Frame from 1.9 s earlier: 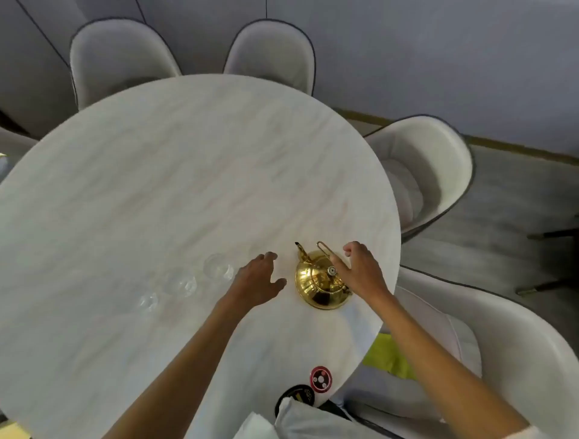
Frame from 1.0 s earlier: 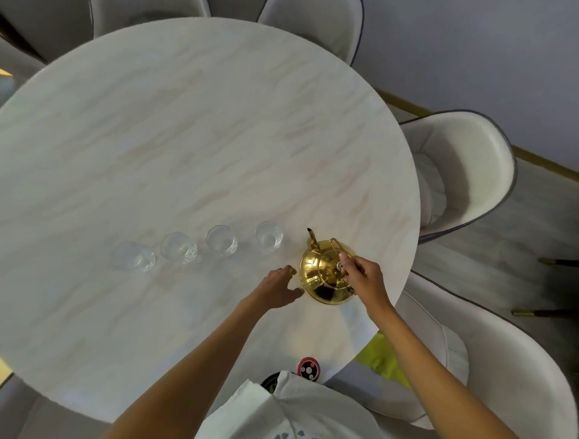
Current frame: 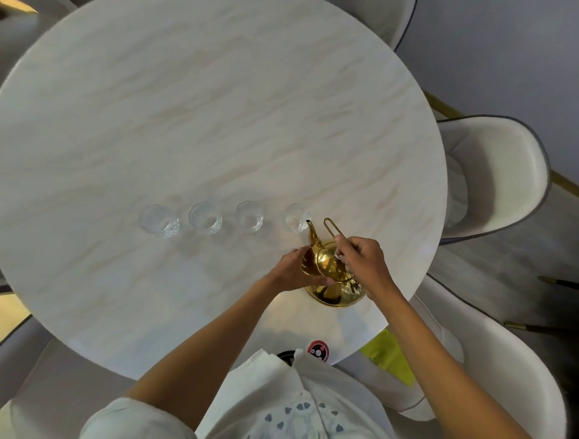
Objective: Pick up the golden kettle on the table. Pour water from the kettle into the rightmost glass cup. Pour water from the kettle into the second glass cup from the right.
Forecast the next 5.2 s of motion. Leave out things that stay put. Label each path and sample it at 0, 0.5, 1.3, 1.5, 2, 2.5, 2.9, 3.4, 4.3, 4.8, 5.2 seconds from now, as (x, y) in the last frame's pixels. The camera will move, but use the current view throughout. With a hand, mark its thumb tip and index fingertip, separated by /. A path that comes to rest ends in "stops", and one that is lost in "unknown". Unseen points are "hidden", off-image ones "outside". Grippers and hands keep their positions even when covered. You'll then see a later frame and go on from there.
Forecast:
golden kettle: (334, 271) (333, 272) (335, 273) (336, 272) (337, 273) (337, 273) (337, 273) (338, 273) (294, 278) (269, 271) (268, 272)
left hand: (331, 281)/(318, 255) (329, 276)/(321, 261) (329, 270)/(323, 259) (330, 271)/(324, 260) (330, 269)/(324, 260) (330, 269)/(324, 258) (330, 267)/(324, 258) (330, 268)/(326, 259) (292, 284)/(285, 258) (264, 273)/(264, 255) (259, 270)/(265, 256)
right hand: (338, 236)/(335, 257) (327, 228)/(325, 246) (323, 221)/(322, 239) (322, 221)/(321, 238) (322, 220)/(321, 237) (321, 220)/(320, 237) (321, 219)/(320, 236) (321, 219)/(320, 236) (298, 244)/(294, 262) (258, 227)/(256, 240) (250, 225)/(248, 234)

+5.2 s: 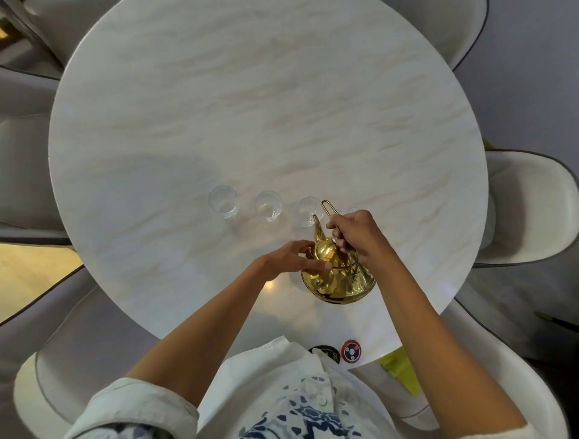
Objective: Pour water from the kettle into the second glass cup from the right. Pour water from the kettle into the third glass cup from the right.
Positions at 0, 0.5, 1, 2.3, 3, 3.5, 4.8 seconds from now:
golden kettle: (337, 269) (337, 270) (338, 269) (344, 271) (345, 272) (328, 270) (290, 270)
left hand: (332, 266)/(324, 252) (332, 265)/(324, 252) (333, 264)/(325, 251) (338, 266)/(329, 251) (340, 268)/(330, 253) (329, 276)/(317, 245) (280, 263)/(279, 250)
right hand: (332, 223)/(327, 230) (331, 221)/(326, 229) (332, 220)/(327, 228) (336, 220)/(331, 229) (336, 222)/(331, 232) (341, 242)/(334, 251) (279, 219)/(273, 226)

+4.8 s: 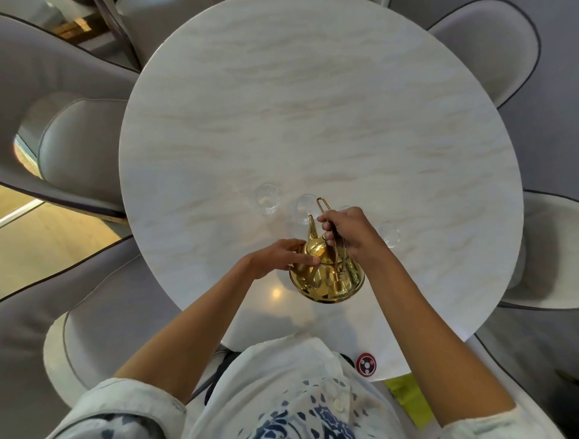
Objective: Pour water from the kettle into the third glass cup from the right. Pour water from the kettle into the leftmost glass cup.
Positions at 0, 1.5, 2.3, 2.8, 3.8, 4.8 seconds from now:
golden kettle: (327, 268) (331, 267) (333, 267) (334, 267) (307, 263) (284, 255)
left hand: (318, 261)/(314, 250) (320, 259)/(318, 248) (322, 258)/(321, 248) (322, 259)/(319, 248) (302, 265)/(295, 234) (280, 246)/(277, 237)
right hand: (325, 218)/(319, 223) (328, 217)/(321, 221) (329, 217)/(322, 221) (329, 216)/(322, 221) (314, 225)/(305, 231) (279, 204)/(272, 208)

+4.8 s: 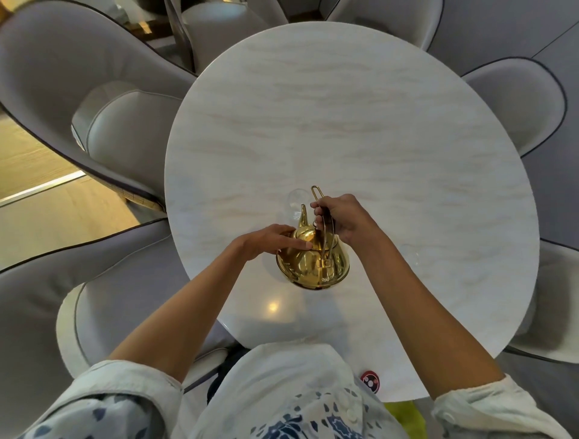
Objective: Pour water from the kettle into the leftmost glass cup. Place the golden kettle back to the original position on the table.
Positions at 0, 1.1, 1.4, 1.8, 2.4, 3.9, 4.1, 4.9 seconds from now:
golden kettle: (313, 256) (318, 257) (320, 256) (322, 256) (326, 253) (318, 262) (323, 268) (401, 331)
left hand: (310, 247)/(305, 240) (313, 245)/(307, 241) (315, 243)/(307, 240) (318, 242)/(310, 241) (321, 240)/(313, 240) (318, 268)/(307, 239) (323, 270)/(306, 238) (383, 318)/(379, 293)
right hand: (318, 207)/(312, 209) (320, 205)/(312, 208) (321, 204)/(313, 207) (323, 204)/(316, 207) (327, 201)/(320, 204) (329, 232)/(322, 238) (339, 241)/(332, 248) (427, 312)/(416, 320)

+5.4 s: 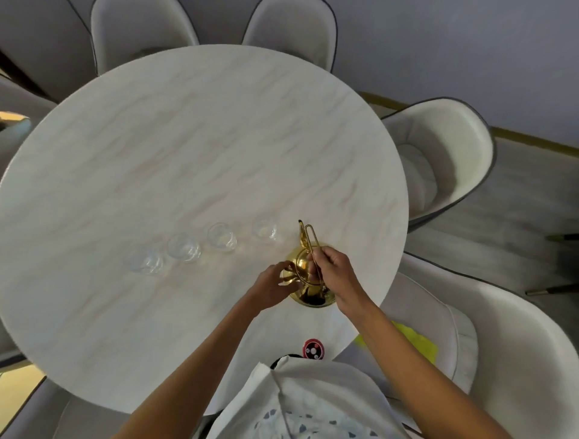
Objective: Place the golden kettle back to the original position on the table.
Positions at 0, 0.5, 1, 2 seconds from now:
golden kettle: (311, 276) (320, 235) (320, 219) (317, 222)
left hand: (302, 285)/(295, 267) (312, 251)/(305, 235) (315, 236)/(307, 222) (303, 257)/(292, 247)
right hand: (316, 250)/(307, 261) (326, 215)/(317, 222) (327, 198)/(318, 204) (327, 201)/(321, 211)

